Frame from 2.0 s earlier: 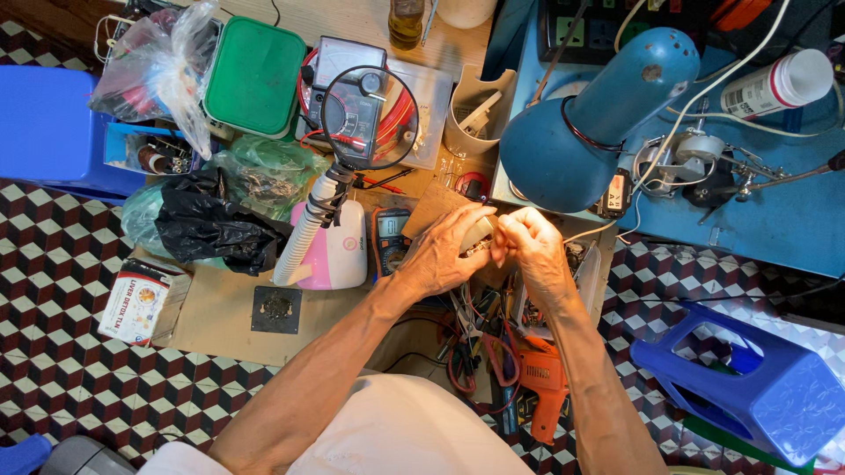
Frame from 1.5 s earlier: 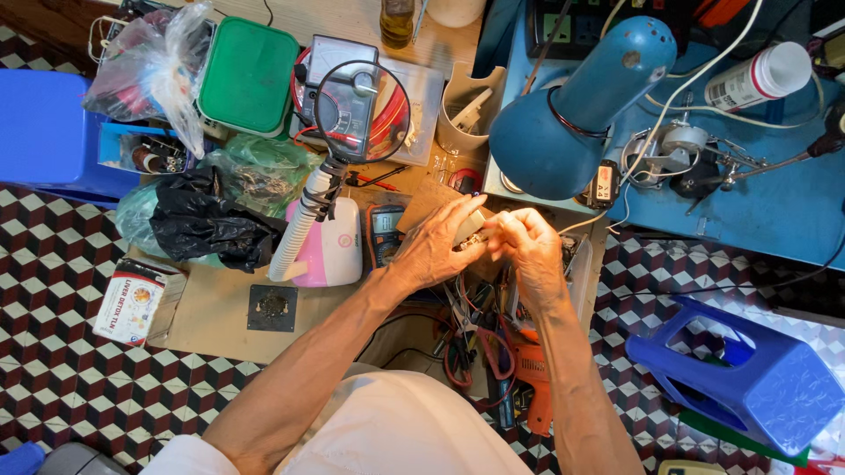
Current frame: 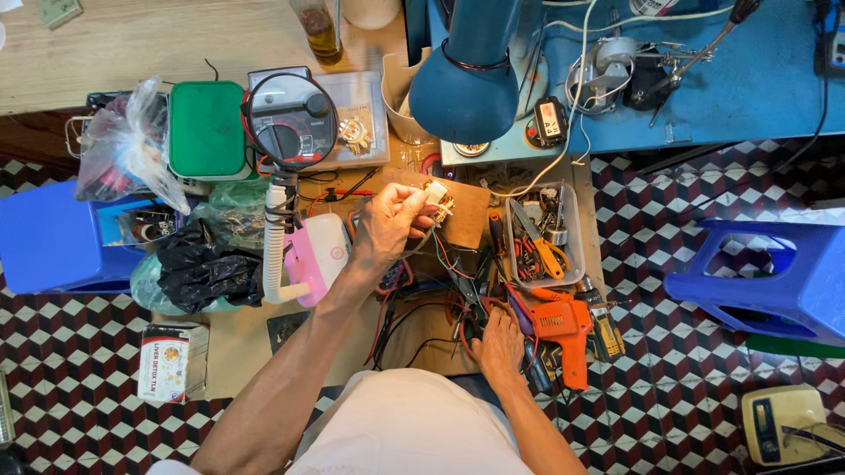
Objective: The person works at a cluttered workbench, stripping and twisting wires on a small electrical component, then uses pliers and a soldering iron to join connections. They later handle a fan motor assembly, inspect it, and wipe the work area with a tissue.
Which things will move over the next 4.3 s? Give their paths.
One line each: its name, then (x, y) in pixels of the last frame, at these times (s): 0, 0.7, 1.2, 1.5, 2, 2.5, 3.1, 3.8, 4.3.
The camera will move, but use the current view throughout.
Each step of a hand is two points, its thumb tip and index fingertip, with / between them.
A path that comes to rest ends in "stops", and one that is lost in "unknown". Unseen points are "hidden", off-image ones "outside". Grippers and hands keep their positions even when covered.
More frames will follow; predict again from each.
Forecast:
motor stator with copper coils and wires: (434, 199) (438, 197) (433, 197) (431, 195) (432, 195) (428, 194) (405, 190) stops
red-handled scissors: (478, 307) (527, 339) (460, 292) (452, 281) (452, 271) (447, 256) (443, 297) (451, 323) (451, 323)
short thin piece of wire: hidden hidden hidden hidden hidden hidden (410, 205) (472, 313) (488, 286)
left hand: (419, 193)/(423, 196) (425, 187)/(429, 191) (426, 191)/(432, 195) (421, 194)/(427, 198) (425, 198)/(430, 203) (424, 194)/(429, 200) (399, 203)/(406, 205) (467, 320)/(467, 318) (473, 298)/(474, 295)
right hand: (471, 336)/(495, 295) (528, 345)/(535, 376) (476, 307)/(445, 329) (471, 293)/(437, 320) (479, 282)/(438, 314) (480, 261)/(439, 286) (457, 315)/(449, 326) (483, 319)/(480, 313) (509, 270)/(502, 271)

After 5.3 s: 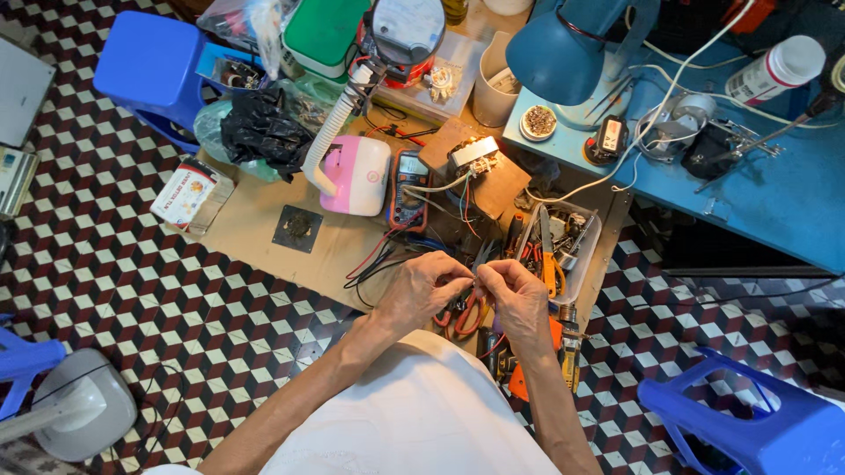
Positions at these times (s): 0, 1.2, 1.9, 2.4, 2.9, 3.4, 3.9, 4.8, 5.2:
motor stator with copper coils and wires: (473, 154) (473, 154) (473, 154) (473, 154) (473, 154) (473, 154) (473, 154) (473, 154) (532, 190)
orange utility knife: (548, 261) (548, 261) (548, 261) (548, 261) (548, 261) (582, 288) (570, 276) (579, 258) (583, 297)
short thin piece of wire: (475, 278) hidden (418, 238) (441, 244) hidden hidden hidden hidden hidden
left hand: (467, 284)/(467, 278) (432, 273)/(429, 275) (407, 247)/(420, 237) (427, 242)/(425, 244) (470, 330)/(467, 330) (403, 288)/(401, 291) (430, 284)/(421, 291) (483, 198)/(479, 179) (535, 205)/(505, 219)
right hand: (485, 269)/(478, 273) (561, 332)/(551, 332) (428, 234)/(422, 242) (452, 237)/(447, 244) (586, 328)/(576, 333) (581, 300)/(571, 302) (556, 287)/(547, 290) (562, 268)/(549, 272) (502, 246)/(523, 246)

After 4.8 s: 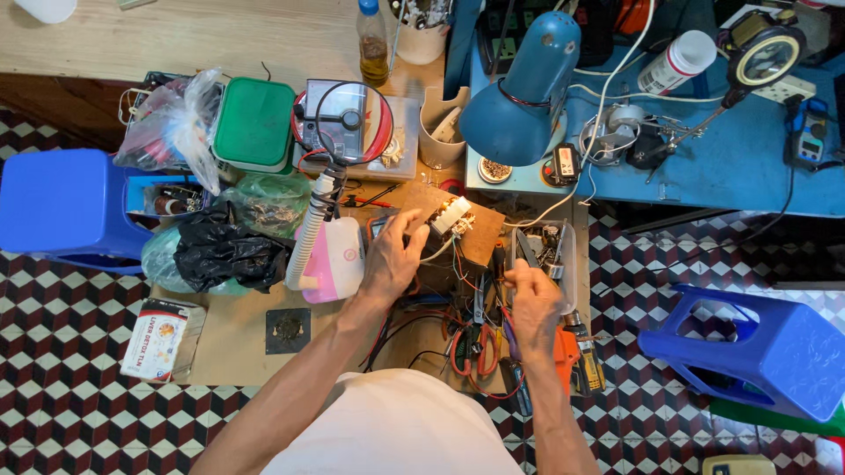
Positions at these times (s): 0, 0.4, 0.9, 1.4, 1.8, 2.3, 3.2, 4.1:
motor stator with copper coils and wires: (452, 214) (466, 217) (458, 224) (458, 216) (453, 213) (456, 212) (440, 225) (474, 245)
orange utility knife: (528, 253) (545, 290) stops
left hand: (426, 225)/(416, 207) (475, 216)/(452, 235) (461, 216)/(455, 242) (445, 213)/(459, 228) (447, 219)/(451, 238) (449, 215)/(457, 234) (412, 219)/(422, 224) (447, 240)/(435, 261)
right hand: (517, 263)/(507, 269) (458, 260)/(477, 253) (470, 259)/(472, 255) (462, 252)/(470, 241) (468, 243)/(467, 235) (464, 240)/(462, 242) (485, 274)/(458, 291) (549, 299)/(559, 301)

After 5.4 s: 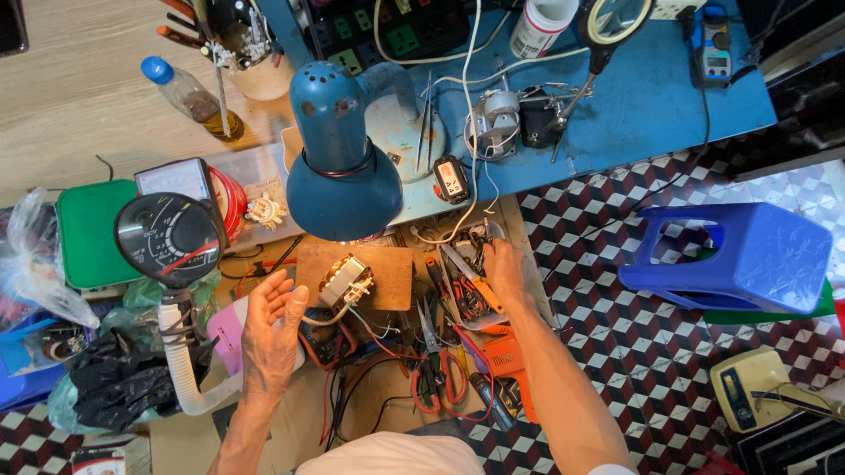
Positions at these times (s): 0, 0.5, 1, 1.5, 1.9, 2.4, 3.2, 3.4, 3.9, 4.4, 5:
metal rotor with shaft: (494, 237) (498, 268) (507, 267) (508, 283) (489, 307) (467, 321) (459, 321) (462, 321) (516, 249) (486, 260) hidden
left hand: (302, 294)/(283, 273) (269, 329)/(258, 309) (281, 321)/(271, 298) (456, 364)/(455, 359) (433, 341)/(448, 344) (438, 347)/(447, 334) (429, 343)/(435, 330) (432, 347)/(438, 334) (420, 362)/(421, 338) (394, 363)/(388, 343) (382, 360)/(385, 350)
right hand: (482, 240)/(491, 244) (493, 240)/(500, 252) (527, 231)/(524, 250) (535, 247)/(528, 262) (523, 268)/(515, 282) (509, 279)/(502, 290) (506, 287)/(495, 291) (514, 290)/(499, 293) (541, 224)/(536, 233) (471, 213)/(480, 222) (461, 241)/(465, 241)

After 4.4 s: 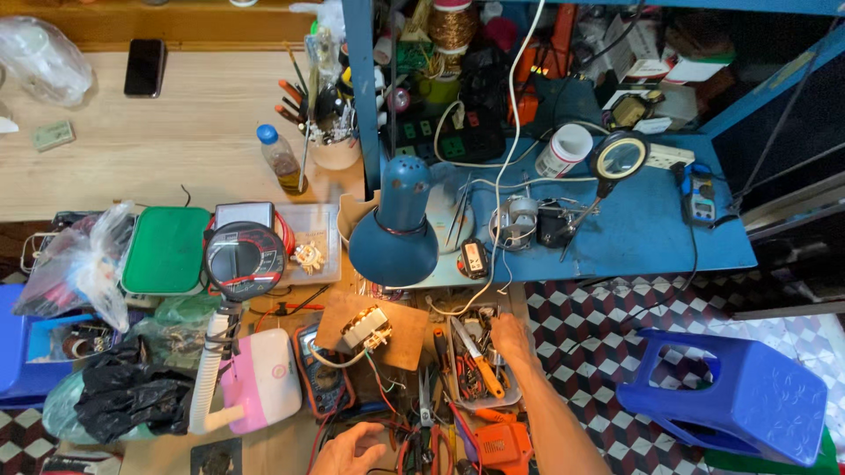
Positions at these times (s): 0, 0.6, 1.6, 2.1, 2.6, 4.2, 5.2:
metal rotor with shaft: (496, 354) hidden (466, 338) stops
black plastic bag: (132, 393) (132, 393) (174, 350) (166, 351) (189, 316) stops
left hand: (389, 443)/(386, 421) (379, 436)/(383, 427) (226, 366)/(224, 354) (195, 377)/(188, 350) (144, 437)/(157, 446) unknown
right hand: (487, 307)/(493, 317) (474, 331)/(477, 332) (371, 430)/(396, 400) (293, 434)/(295, 419) (219, 431)/(233, 431) unknown

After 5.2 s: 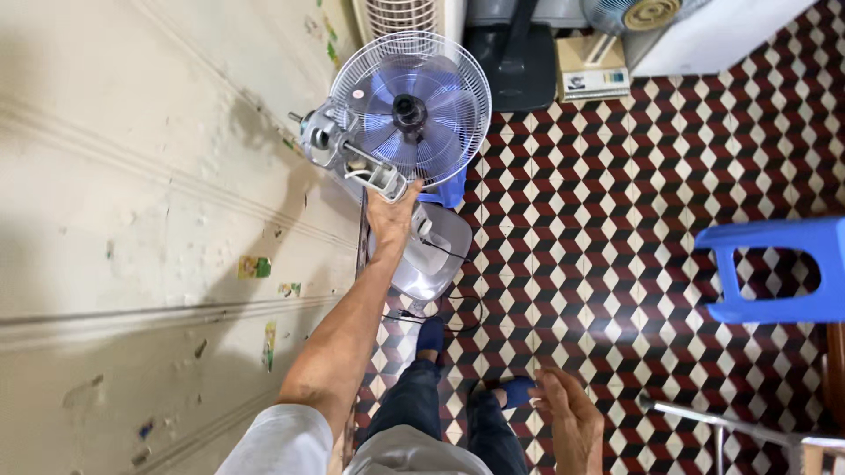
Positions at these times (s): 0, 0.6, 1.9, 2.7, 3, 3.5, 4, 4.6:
grey pedestal fan stand with open motor: (389, 191) (431, 241) outside outside outside outside outside outside
left hand: (424, 172)/(392, 162) (479, 268)/(466, 254) outside outside outside outside outside outside
right hand: (551, 374)/(544, 369) (515, 438)/(508, 427) outside outside outside outside outside outside

